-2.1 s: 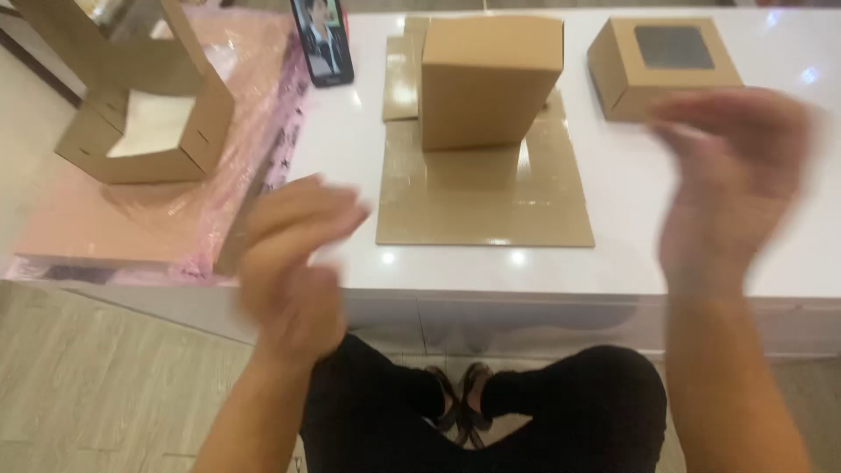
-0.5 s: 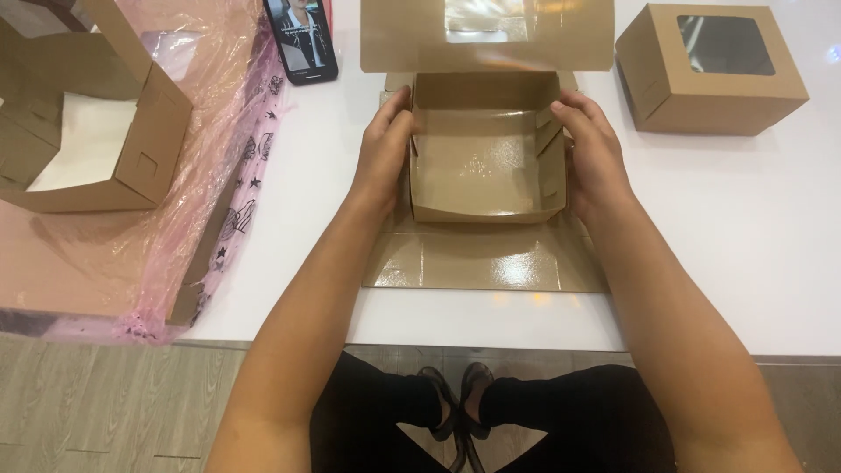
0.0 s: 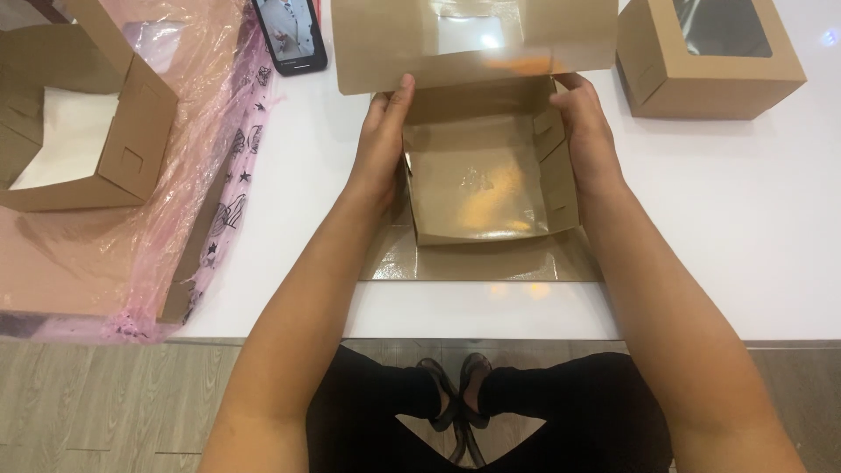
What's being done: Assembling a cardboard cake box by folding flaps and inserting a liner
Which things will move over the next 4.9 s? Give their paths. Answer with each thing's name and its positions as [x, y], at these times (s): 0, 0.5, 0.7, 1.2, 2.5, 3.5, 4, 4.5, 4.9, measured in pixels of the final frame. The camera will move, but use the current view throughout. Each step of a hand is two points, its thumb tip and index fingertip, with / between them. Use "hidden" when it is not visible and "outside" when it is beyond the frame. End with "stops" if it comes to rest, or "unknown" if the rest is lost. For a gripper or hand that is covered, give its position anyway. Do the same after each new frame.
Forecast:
brown cardboard cake box with window lid: [484, 118] [485, 131] [486, 133] [489, 148] [501, 171] [520, 200] [496, 162] [487, 139] [499, 159]
left hand: [405, 76]/[415, 73] [412, 90]/[391, 131] [414, 91]/[390, 132] [401, 95]/[394, 75] [315, 177]/[313, 158] [269, 215]/[265, 194] [219, 145]/[222, 125] [382, 69]/[316, 54] [396, 112]/[372, 74]
right hand: [558, 102]/[544, 70] [544, 91]/[544, 86] [553, 89]/[565, 64] [557, 100]/[578, 71] [561, 160]/[578, 161] [539, 162]/[556, 150] [559, 100]/[579, 75] [549, 92]/[580, 53] [581, 83]/[602, 56]

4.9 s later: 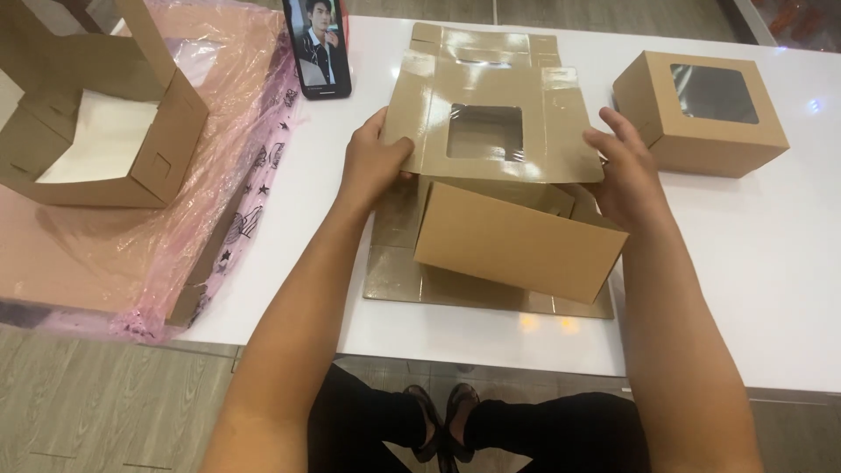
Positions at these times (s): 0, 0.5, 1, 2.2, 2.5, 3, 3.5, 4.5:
brown cardboard cake box with window lid: [506, 194] [509, 163] [498, 164] [500, 187] [509, 186] [504, 192] [509, 204] [511, 203]
left hand: [414, 143]/[393, 106] [427, 153]/[405, 90] [375, 116]/[402, 118] [382, 92]/[416, 87] [396, 94]/[429, 90] [421, 104]/[419, 76] [445, 118]/[429, 85] [463, 130]/[433, 70]
right hand: [585, 133]/[605, 111] [551, 160]/[590, 115] [553, 142]/[588, 100] [612, 119]/[629, 68] [589, 131]/[623, 76] [570, 136]/[610, 79] [541, 148]/[608, 76] [574, 128]/[618, 78]

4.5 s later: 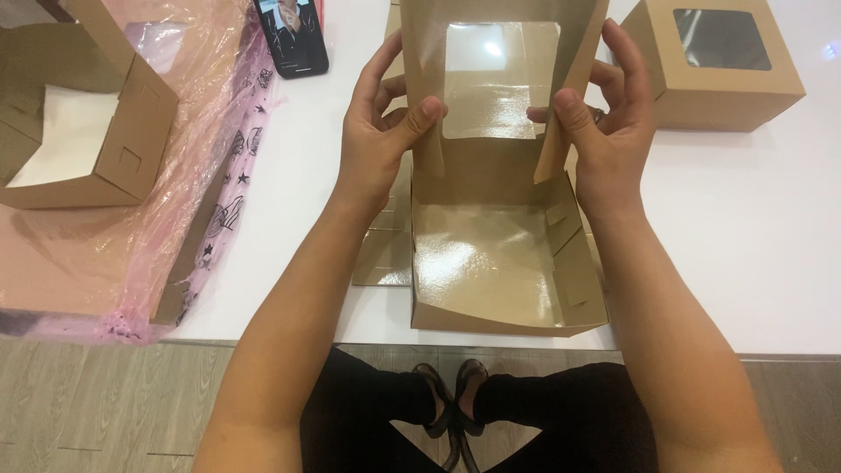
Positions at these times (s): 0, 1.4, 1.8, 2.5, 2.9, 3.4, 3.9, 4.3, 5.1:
brown cardboard cake box with window lid: [497, 177] [496, 216] [494, 229] [494, 250] [492, 249] [487, 252] [495, 250] [486, 260] [487, 283]
left hand: [437, 99]/[403, 34] [401, 85]/[414, 102] [419, 89]/[415, 120] [432, 92]/[418, 51] [423, 95]/[411, 55] [423, 99]/[391, 64] [426, 95]/[393, 51] [438, 105]/[401, 65] [413, 88]/[457, 85]
right hand: [562, 88]/[609, 26] [575, 99]/[591, 68] [579, 93]/[596, 102] [566, 89]/[579, 81] [616, 79]/[596, 110] [669, 59]/[595, 30] [647, 64]/[600, 34] [658, 71]/[582, 42] [560, 90]/[562, 85]

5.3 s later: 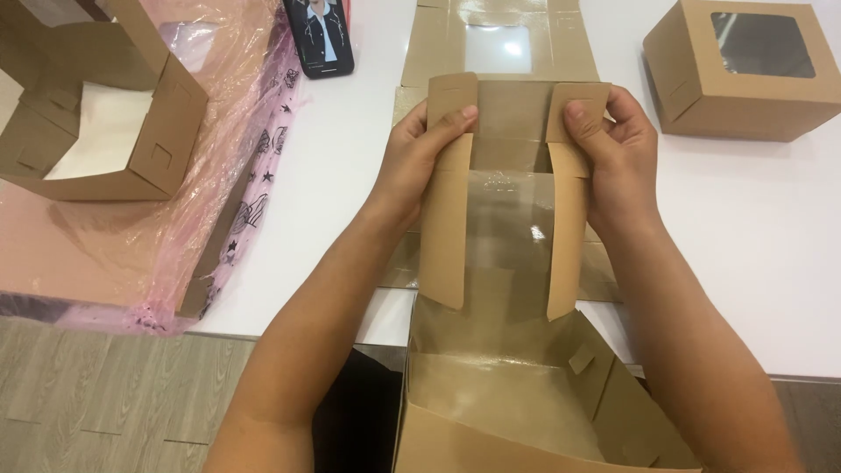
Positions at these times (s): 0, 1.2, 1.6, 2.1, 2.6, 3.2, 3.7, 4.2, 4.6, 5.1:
brown cardboard cake box with window lid: [506, 296] [520, 267] stops
left hand: [472, 112]/[470, 112] [453, 93]/[422, 51] [440, 118]/[446, 57] [429, 108]/[438, 71] [441, 99]/[449, 81] [445, 100]/[460, 95] [443, 103]/[465, 92] [442, 102]/[464, 91] [443, 102]/[465, 91] [448, 98]/[452, 72]
right hand: [570, 106]/[572, 97] [586, 104]/[593, 61] [615, 110]/[589, 63] [617, 84]/[609, 84] [604, 99]/[586, 82] [600, 94]/[585, 98] [599, 96]/[581, 100] [597, 98]/[579, 96] [597, 99]/[580, 96] [609, 96]/[594, 90]

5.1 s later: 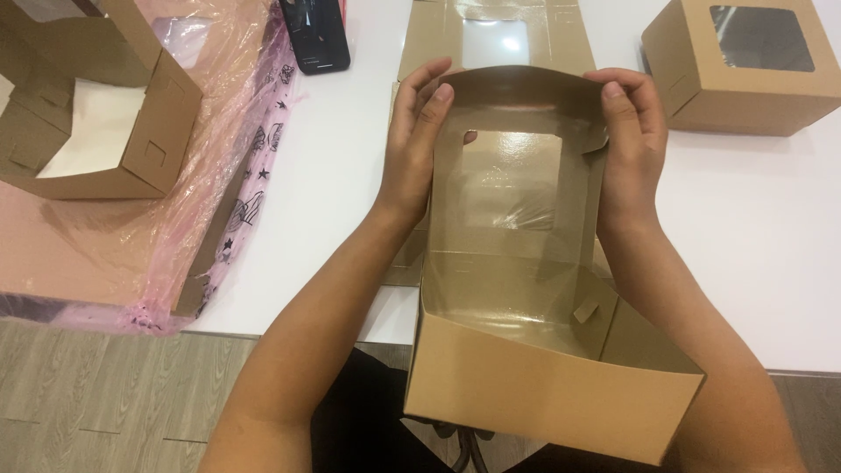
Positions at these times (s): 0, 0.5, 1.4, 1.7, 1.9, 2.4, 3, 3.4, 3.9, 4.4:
brown cardboard cake box with window lid: [519, 269] [525, 254] [508, 176] [517, 176] [525, 164] [530, 164] [526, 159] [488, 140] [518, 142] [528, 131]
left hand: [446, 93]/[450, 67] [460, 91]/[448, 40] [365, 62]/[363, 33] [397, 67]/[400, 33] [405, 69]/[391, 48] [421, 75]/[442, 72] [442, 85]/[479, 94] [371, 62]/[385, 57] [396, 84]/[466, 84] [467, 99]/[470, 88]
right hand: [608, 90]/[593, 85] [647, 77]/[631, 68] [600, 80]/[584, 58] [582, 92]/[595, 87] [611, 81]/[637, 75] [623, 67]/[569, 83] [683, 64]/[596, 87] [581, 126]/[581, 50] [576, 96]/[613, 71] [611, 79]/[643, 58]

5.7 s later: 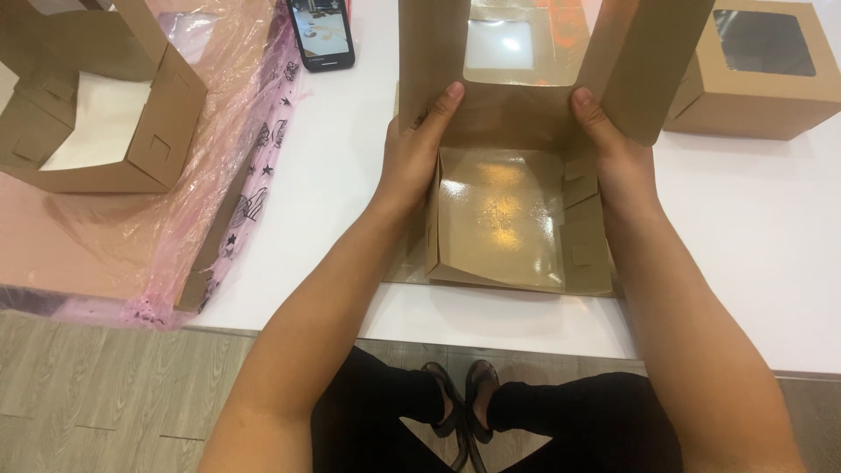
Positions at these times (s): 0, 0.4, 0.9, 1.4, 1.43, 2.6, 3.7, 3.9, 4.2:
brown cardboard cake box with window lid: [519, 131] [524, 134] [528, 153] [528, 154] [529, 154] [512, 149] [515, 151] [515, 150] [505, 146]
left hand: [457, 85]/[450, 71] [475, 99]/[481, 93] [483, 94]/[469, 83] [488, 108]/[489, 110] [490, 111]/[489, 107] [457, 100]/[470, 105] [453, 99]/[471, 106] [462, 94]/[474, 92] [453, 89]/[464, 95]
right hand: [579, 92]/[615, 66] [584, 92]/[602, 72] [581, 97]/[590, 82] [583, 99]/[577, 98] [583, 99]/[577, 98] [571, 104]/[570, 102] [580, 106]/[581, 86] [587, 104]/[594, 80] [580, 94]/[579, 91]

